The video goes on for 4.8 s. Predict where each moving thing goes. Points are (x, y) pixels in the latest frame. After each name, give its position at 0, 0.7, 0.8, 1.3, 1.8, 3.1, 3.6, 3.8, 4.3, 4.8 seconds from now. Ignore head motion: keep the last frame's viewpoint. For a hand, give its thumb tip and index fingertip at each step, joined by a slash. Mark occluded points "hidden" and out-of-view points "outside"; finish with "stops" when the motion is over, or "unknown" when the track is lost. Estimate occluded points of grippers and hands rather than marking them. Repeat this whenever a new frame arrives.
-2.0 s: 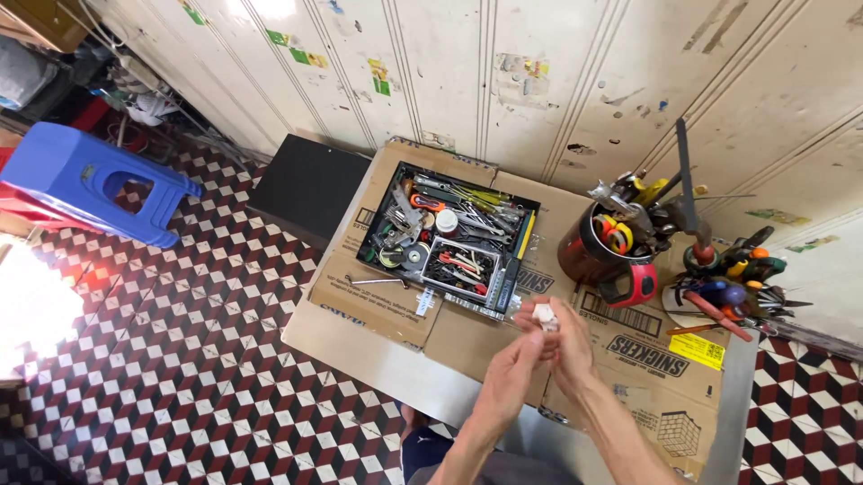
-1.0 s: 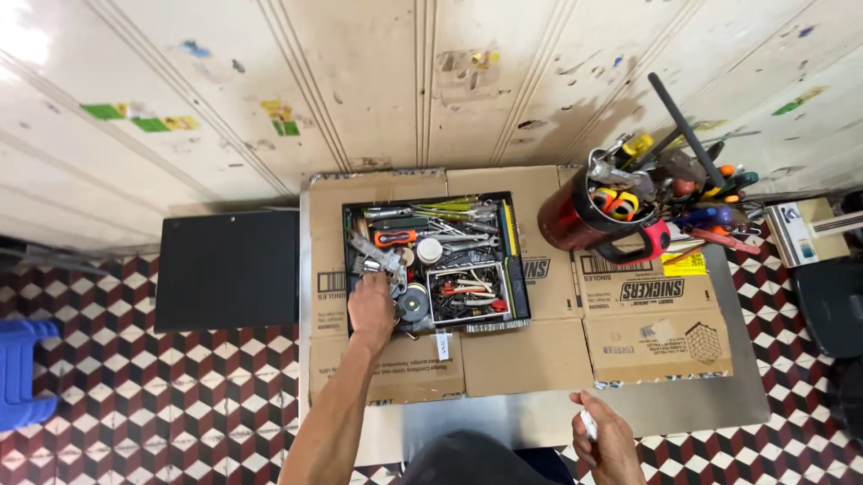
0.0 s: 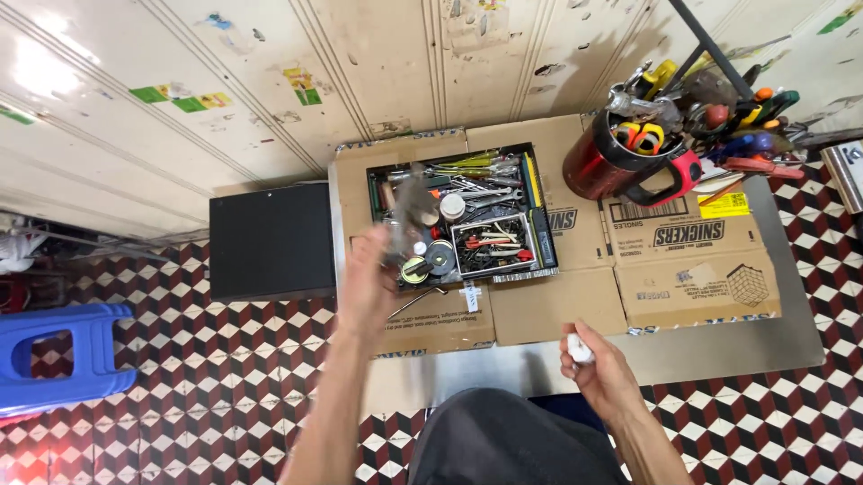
crumpled white tissue: (578, 349) (549, 347) (550, 342) (562, 379) (560, 387) (543, 344) hidden hidden hidden hidden
metal spray gun: (403, 216) (495, 328) (497, 323) (486, 317) (500, 310) (500, 306) (473, 344) (476, 340) (557, 333) (592, 298)
left hand: (380, 229)/(392, 234) (475, 351)/(485, 351) (472, 351)/(475, 346) (400, 335)/(398, 331) (503, 330)/(477, 313) (483, 312)/(488, 327) (455, 343)/(459, 352) (460, 340)/(461, 348) (536, 326)/(531, 317) (530, 323)/(525, 315)
right hand: (583, 323)/(564, 331) (544, 327)/(541, 332) (543, 323)/(542, 327) (555, 358)/(552, 362) (554, 359)/(547, 371) (539, 346)/(550, 309) (521, 357)/(521, 338) (514, 363)/(519, 346) (581, 378)/(601, 378) (641, 317)/(648, 317)

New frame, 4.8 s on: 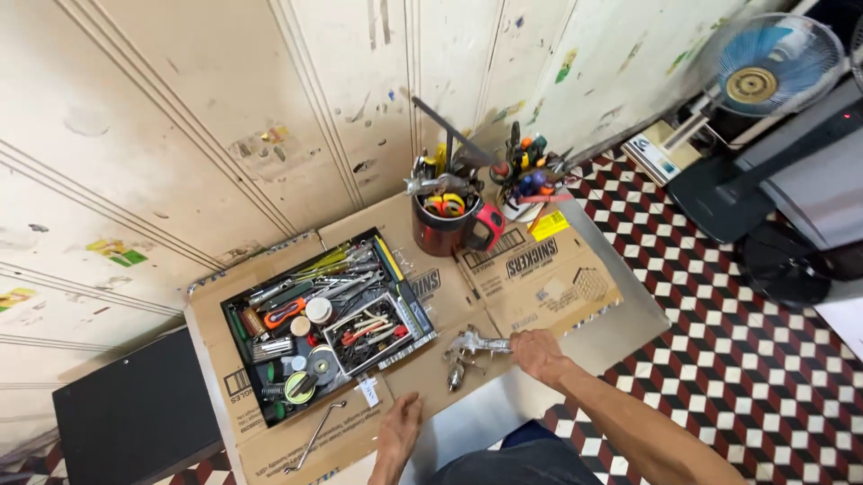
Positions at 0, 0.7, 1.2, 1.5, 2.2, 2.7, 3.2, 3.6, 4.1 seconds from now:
crumpled white tissue: hidden hidden hidden hidden (468, 331) (474, 266) (489, 272) (500, 277) (514, 283)
metal spray gun: (472, 348) (441, 396) (357, 455) (345, 453) stops
left hand: (418, 402)/(416, 394) (446, 429)/(409, 403) outside/(310, 466) (327, 483)/(294, 468) (476, 331)/(472, 321) (482, 248)/(488, 258) (474, 309)/(456, 297) (490, 308)/(480, 301) (522, 268)/(520, 273)
right hand: (509, 353)/(515, 350) (484, 382)/(491, 373) (438, 409)/(443, 406) (434, 404)/(444, 403) (479, 301)/(447, 325) (515, 246)/(518, 229) (499, 211)/(501, 191) (516, 221)/(528, 179) (561, 194)/(561, 176)

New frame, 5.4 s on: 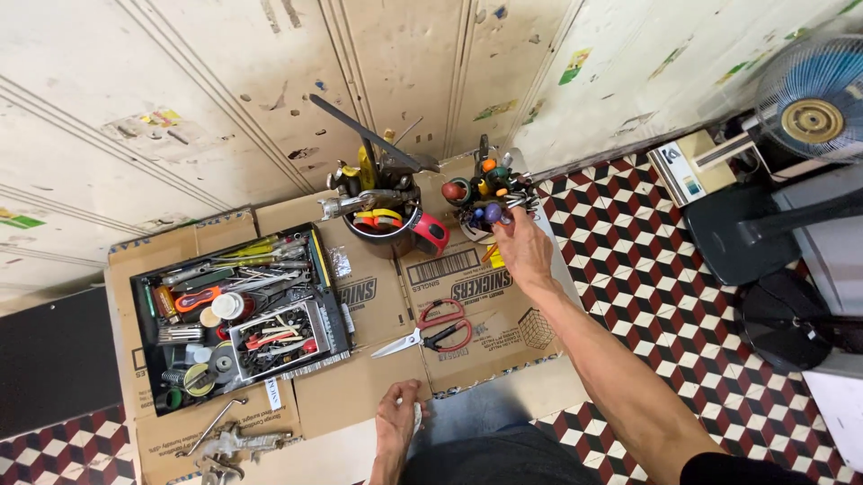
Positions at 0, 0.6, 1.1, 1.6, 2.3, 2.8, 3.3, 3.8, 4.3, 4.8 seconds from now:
crumpled white tissue: (417, 415) (420, 423) (430, 429) (446, 405) (387, 466) (356, 429) (320, 400) hidden hidden hidden
hex key set in holder: hidden (511, 199) (524, 180) (517, 275) (336, 356) (336, 346) (346, 344) (347, 338) (358, 336) (353, 349)
left hand: (413, 382)/(421, 385) (413, 392)/(421, 396) (424, 397)/(432, 402) (442, 377)/(447, 384) (370, 437)/(381, 438) (345, 402)/(354, 402) (326, 385)/(327, 378) (326, 346)/(328, 334) (341, 335)/(346, 330) (333, 369)/(341, 343)
right hand: (494, 227)/(506, 217) (520, 205)/(524, 176) (528, 188)/(528, 175) (565, 269)/(554, 261) (347, 364)/(338, 344) (329, 367)/(324, 335) (355, 349)/(343, 327) (368, 352)/(358, 335) (365, 343)/(356, 315) (344, 365)/(340, 339)

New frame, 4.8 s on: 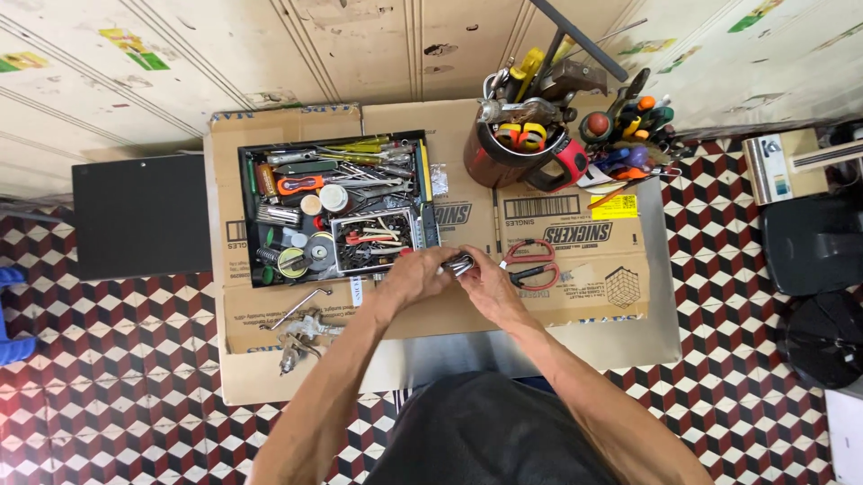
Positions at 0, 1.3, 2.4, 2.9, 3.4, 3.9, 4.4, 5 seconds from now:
crumpled white tissue: hidden hidden hidden (441, 343) (514, 300) (533, 297) (517, 311) (560, 300)
left hand: (448, 277)/(458, 254) (443, 287)/(446, 264) (396, 294)/(392, 282) (441, 311)/(437, 305) (499, 273)/(517, 277) (528, 275)/(536, 274) (502, 292)/(516, 287) (548, 279)/(557, 277)
right hand: (461, 276)/(459, 250) (451, 283)/(442, 267) (447, 281)/(439, 263) (456, 289)/(453, 268) (550, 261)/(544, 254) (649, 165)/(655, 147) (663, 164)/(668, 157) (818, 190)/(805, 192)

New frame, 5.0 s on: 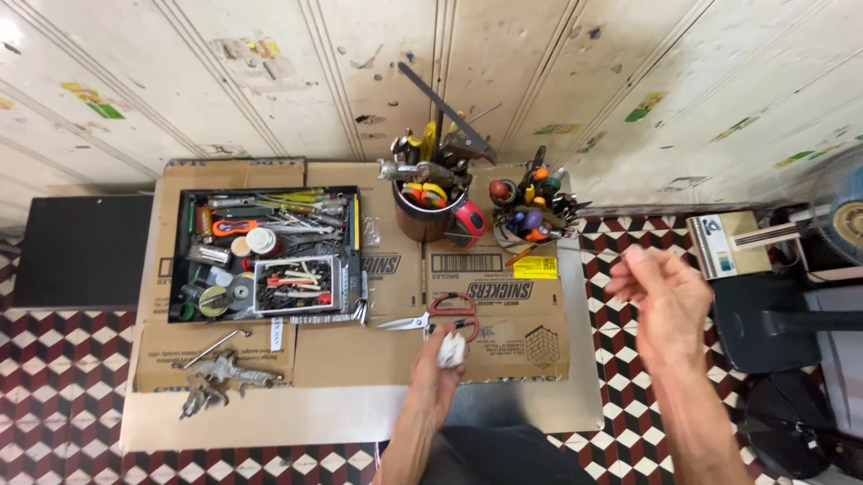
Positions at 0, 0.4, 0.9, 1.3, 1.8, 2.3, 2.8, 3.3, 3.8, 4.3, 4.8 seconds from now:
crumpled white tissue: (452, 350) (490, 312) (395, 283) (408, 293) (427, 333) (437, 358) (438, 365) (434, 362) (431, 372) (428, 384) (448, 371)
thin metal wire rod: (593, 279) (449, 288) (483, 303) (512, 302) (564, 242) (472, 186) (443, 219) (478, 250) hidden hidden hidden
wooden-handled paintbrush: hidden hidden hidden hidden hidden hidden hidden hidden hidden (563, 197) (601, 185)
left hand: (439, 328)/(454, 328) (487, 298)/(492, 282) (383, 269)/(387, 253) (395, 280)/(396, 264) (411, 323)/(418, 308) (424, 342)/(431, 333) (427, 346)/(433, 340) (429, 339)/(442, 343) (421, 341)/(435, 359) (419, 352)/(431, 367) (442, 339)/(453, 353)
right hand: (632, 255)/(627, 257) (506, 316)/(502, 315) (556, 322)/(549, 327) (584, 298)/(571, 285) (624, 231)/(615, 225) (498, 155)/(496, 149) (465, 190)/(469, 189) (504, 265)/(510, 249) (536, 234)/(555, 215) (558, 209)/(560, 205) (613, 200)/(616, 198)

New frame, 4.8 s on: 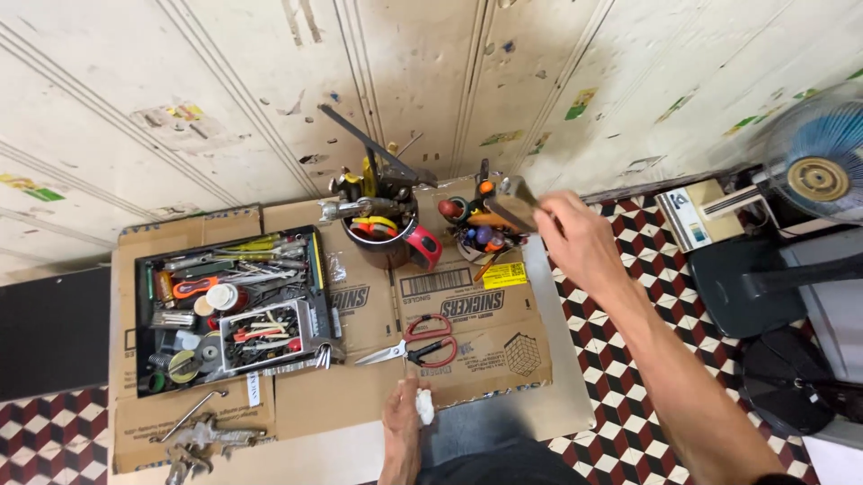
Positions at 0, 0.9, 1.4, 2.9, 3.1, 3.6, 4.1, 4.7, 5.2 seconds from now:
crumpled white tissue: (425, 406) (419, 382) (413, 397) (396, 421) (409, 419) (407, 420) (407, 418) (414, 405) (397, 430)
wooden-handled paintbrush: (510, 212) (405, 340) (394, 304) (380, 301) stops
orange-handled screwdriver: hidden hidden hidden (516, 243) (515, 273) (409, 333) (401, 336) stops
blue-handled screwdriver: (483, 234) (483, 234) (483, 234) (483, 234) (483, 234) (483, 234) (477, 240) (526, 259) (416, 323)
left hand: (412, 374)/(428, 385) (420, 347)/(433, 343) (402, 358)/(420, 366) (389, 392)/(393, 391) (400, 393)/(402, 389) (405, 401)/(397, 390) (404, 397)/(402, 388) (408, 387)/(409, 379) (391, 411)/(391, 403)
right hand: (538, 215)/(541, 212) (449, 365)/(444, 352) (428, 323)/(433, 311) (519, 245)/(531, 232) (541, 270)/(539, 265) (453, 317)/(450, 313) (471, 253)/(475, 229) (518, 262)/(521, 246) (429, 313)/(425, 316)

